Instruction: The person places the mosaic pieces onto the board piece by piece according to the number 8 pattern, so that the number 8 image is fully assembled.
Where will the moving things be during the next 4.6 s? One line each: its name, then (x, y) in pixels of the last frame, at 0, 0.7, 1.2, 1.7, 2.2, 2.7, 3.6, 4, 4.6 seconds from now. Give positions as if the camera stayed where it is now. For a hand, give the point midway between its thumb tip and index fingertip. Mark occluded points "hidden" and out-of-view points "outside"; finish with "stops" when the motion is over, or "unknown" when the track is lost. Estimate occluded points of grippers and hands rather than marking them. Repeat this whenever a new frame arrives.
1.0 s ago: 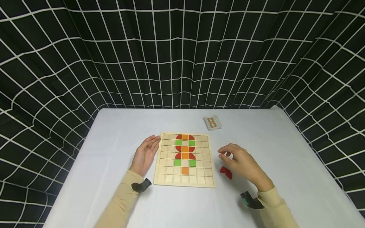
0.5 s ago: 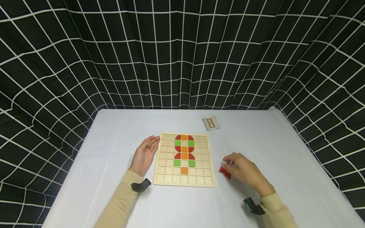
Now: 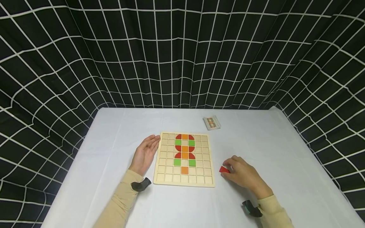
red quarter-circle mosaic tile: (223, 169) (218, 164) (208, 162) (197, 164) (193, 168) stops
right hand: (227, 171) (221, 166) (210, 164) (199, 166) (195, 169) (194, 171) (195, 167) (195, 167) (199, 164)

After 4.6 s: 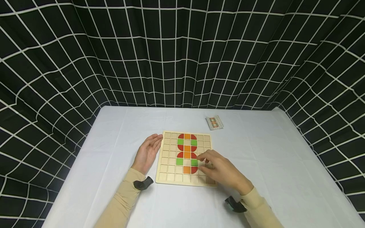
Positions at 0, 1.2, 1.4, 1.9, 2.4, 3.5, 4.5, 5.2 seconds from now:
red quarter-circle mosaic tile: hidden (231, 175) (231, 175) (229, 176) (229, 175) (206, 151) (185, 153) (181, 163)
right hand: (202, 164) (235, 166) (235, 170) (233, 177) (231, 178) (208, 154) (188, 156) (186, 162)

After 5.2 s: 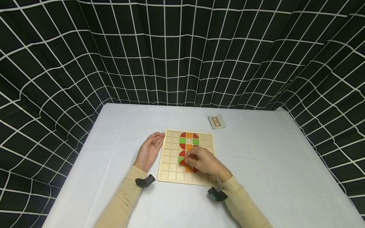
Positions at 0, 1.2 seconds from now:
right hand: (189, 161) (185, 169)

